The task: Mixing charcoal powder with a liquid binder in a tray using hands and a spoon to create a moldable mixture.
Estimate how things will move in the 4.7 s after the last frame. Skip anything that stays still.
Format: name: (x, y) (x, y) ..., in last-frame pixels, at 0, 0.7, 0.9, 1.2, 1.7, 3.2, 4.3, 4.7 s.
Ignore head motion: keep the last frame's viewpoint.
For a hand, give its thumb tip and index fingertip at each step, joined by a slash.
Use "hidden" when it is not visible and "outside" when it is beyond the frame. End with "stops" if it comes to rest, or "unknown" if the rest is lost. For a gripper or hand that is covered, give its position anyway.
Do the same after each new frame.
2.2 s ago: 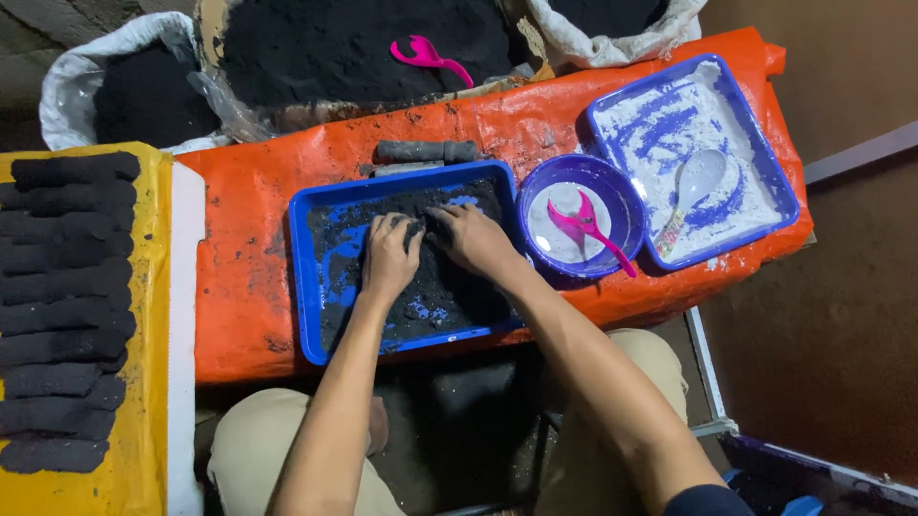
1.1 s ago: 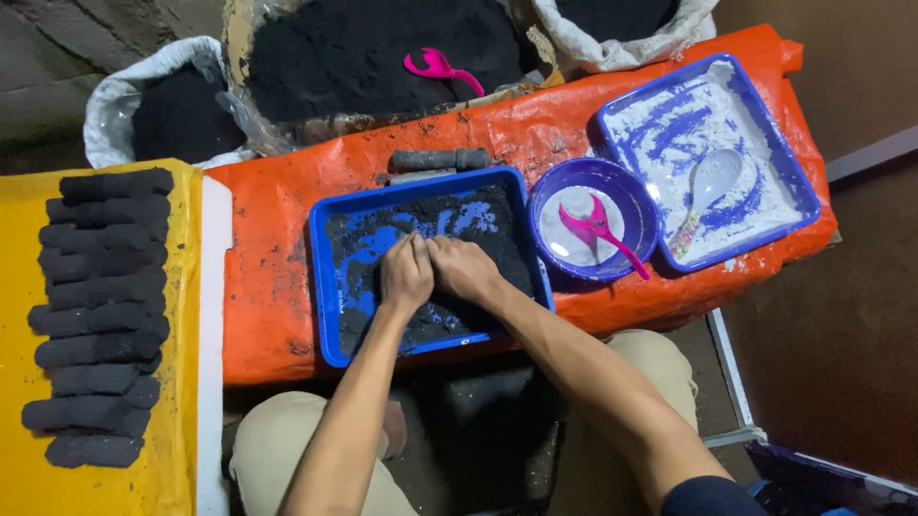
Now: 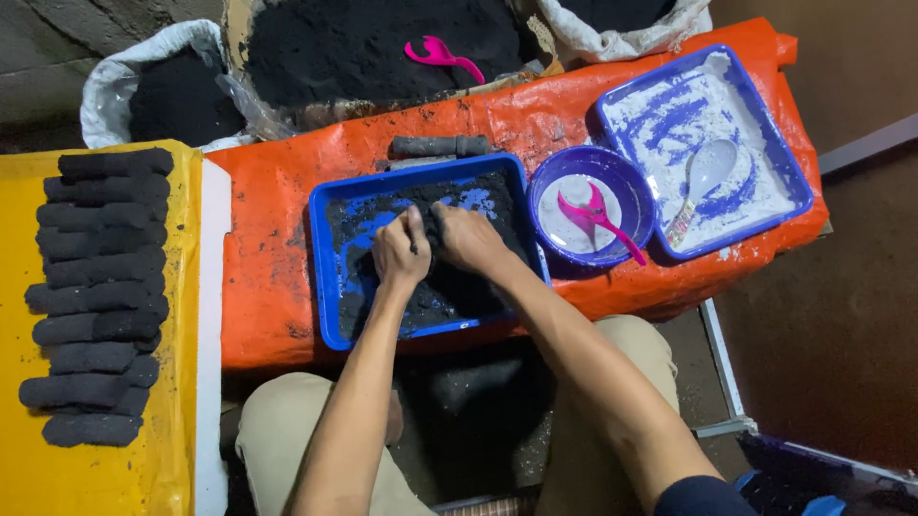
left hand: (411, 207)/(416, 239) (422, 234)/(398, 205) (447, 253)/(414, 212) (437, 233)/(421, 213) (426, 219)/(425, 239) (442, 275)/(407, 202) (441, 258)/(403, 205) (441, 248)/(420, 220)
right hand: (441, 241)/(435, 220) (462, 296)/(474, 209) (440, 296)/(438, 205) (432, 276)/(424, 208) (435, 255)/(437, 234) (435, 283)/(436, 192) (458, 273)/(450, 192) (440, 271)/(429, 217)

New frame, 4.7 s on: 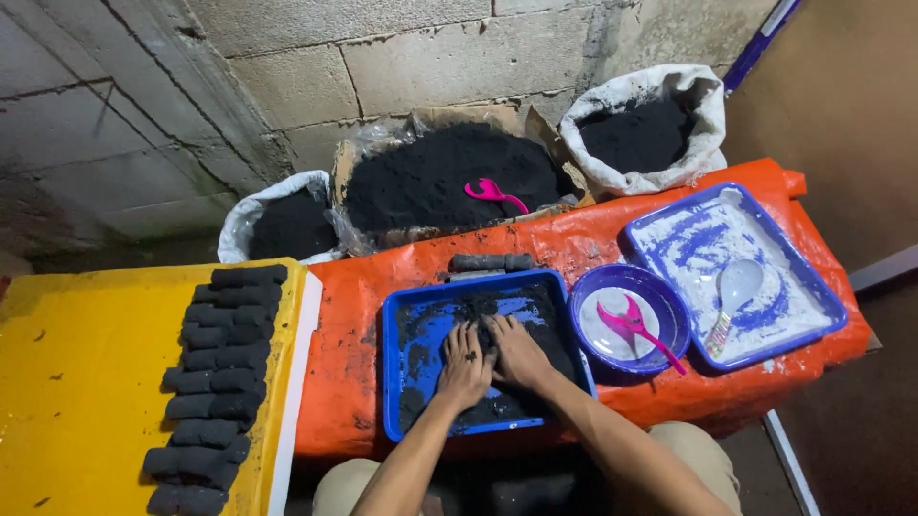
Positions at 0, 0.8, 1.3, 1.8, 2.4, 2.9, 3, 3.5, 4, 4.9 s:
left hand: (493, 349)/(475, 325) (490, 388)/(448, 338) (481, 369)/(474, 334) (464, 336)/(468, 320) (465, 331)/(461, 313) (467, 311)/(469, 300) (465, 306)/(462, 302) (464, 332)/(456, 313) (486, 336)/(477, 318) (463, 314)/(450, 300)
right hand: (492, 370)/(482, 321) (509, 376)/(514, 320) (492, 376)/(485, 331) (495, 337)/(501, 326) (497, 328)/(498, 316) (493, 332)/(495, 311) (486, 330)/(489, 306) (488, 332)/(487, 292) (482, 365)/(479, 315) (501, 326)/(497, 308)

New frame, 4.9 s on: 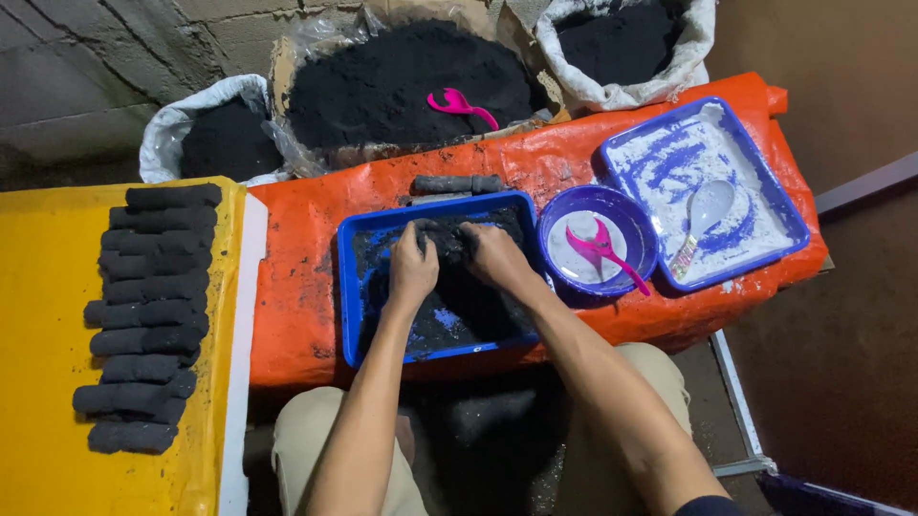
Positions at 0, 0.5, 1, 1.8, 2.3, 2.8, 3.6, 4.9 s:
left hand: (425, 237)/(411, 222) (424, 223)/(427, 259) (432, 228)/(428, 258) (436, 263)/(419, 239) (437, 260)/(439, 260) (429, 249)/(431, 235) (431, 330)/(402, 271) (428, 307)/(412, 273)
right hand: (466, 252)/(462, 233) (460, 254)/(459, 234) (466, 244)/(465, 232) (456, 316)/(456, 227) (442, 276)/(444, 258) (466, 275)/(459, 241) (483, 326)/(495, 276) (446, 317)/(453, 230)

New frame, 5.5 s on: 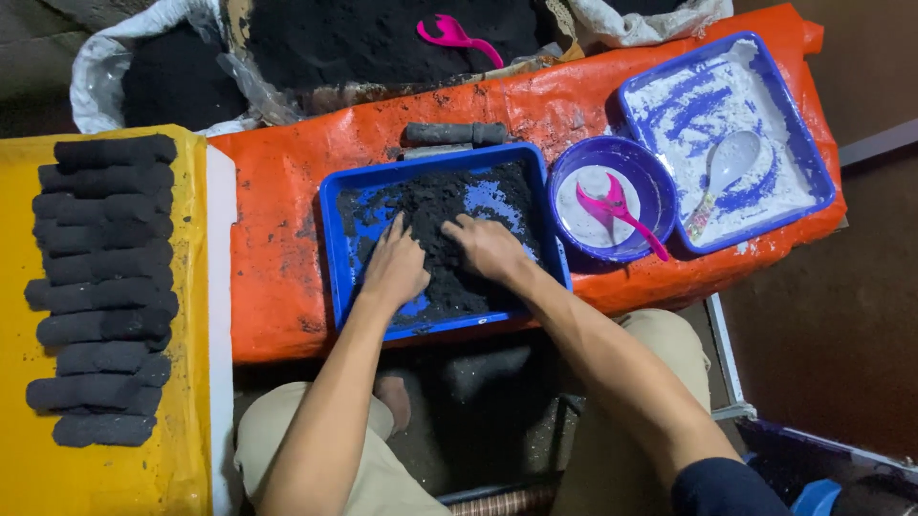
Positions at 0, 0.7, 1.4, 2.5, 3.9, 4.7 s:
black charcoal mixture: (436, 232) (454, 226) (464, 227) (454, 226) stops
left hand: (420, 272)/(431, 223) (466, 263)/(444, 198) (455, 230)/(449, 199) (430, 232)/(427, 220) (419, 221)/(431, 197) (429, 220)/(429, 206)
right hand: (462, 248)/(442, 224) (470, 221)/(468, 213) (482, 205)/(476, 182) (480, 209)/(476, 198) (478, 225)/(470, 176) (491, 231)/(480, 201)

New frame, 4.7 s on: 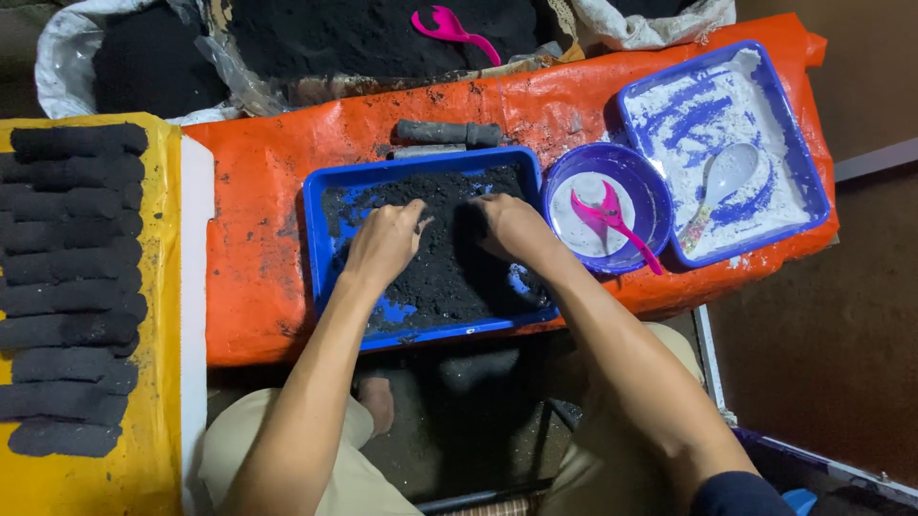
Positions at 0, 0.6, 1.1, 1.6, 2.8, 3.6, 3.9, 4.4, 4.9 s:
left hand: (418, 227)/(419, 212) (413, 251)/(410, 240) (421, 218)/(414, 197) (461, 243)/(442, 211) (430, 211)/(422, 218) (439, 212)/(422, 226) (435, 221)/(428, 229) (425, 236)/(420, 221) (419, 220)/(428, 213)
right hand: (483, 239)/(473, 208) (475, 230)/(476, 224) (477, 226)/(473, 219) (454, 288)/(450, 198) (466, 233)/(462, 200) (469, 218)/(464, 195) (465, 225)/(455, 201) (471, 216)/(469, 205) (465, 212)/(459, 196)

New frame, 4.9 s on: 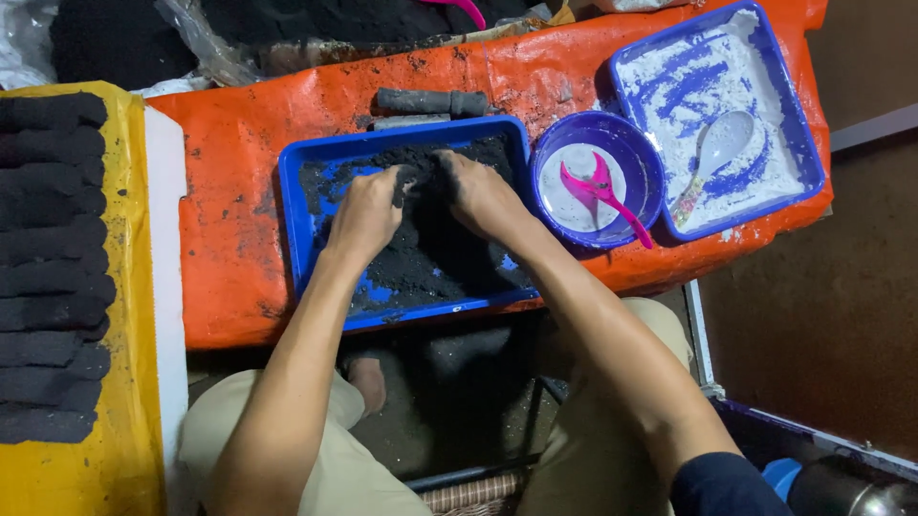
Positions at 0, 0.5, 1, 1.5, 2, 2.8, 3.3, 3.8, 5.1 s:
left hand: (397, 193)/(407, 185) (398, 186)/(396, 195) (404, 196)/(401, 194) (415, 194)/(408, 194) (424, 239)/(413, 203) (403, 213)/(409, 197) (412, 198)/(412, 199) (412, 182)/(392, 222) (413, 185)/(388, 221)
right hand: (446, 183)/(439, 167) (440, 187)/(445, 180) (461, 197)/(463, 181) (464, 212)/(464, 163) (433, 255)/(421, 201) (461, 217)/(448, 185) (441, 213)/(431, 187) (446, 196)/(455, 193) (437, 216)/(438, 168)

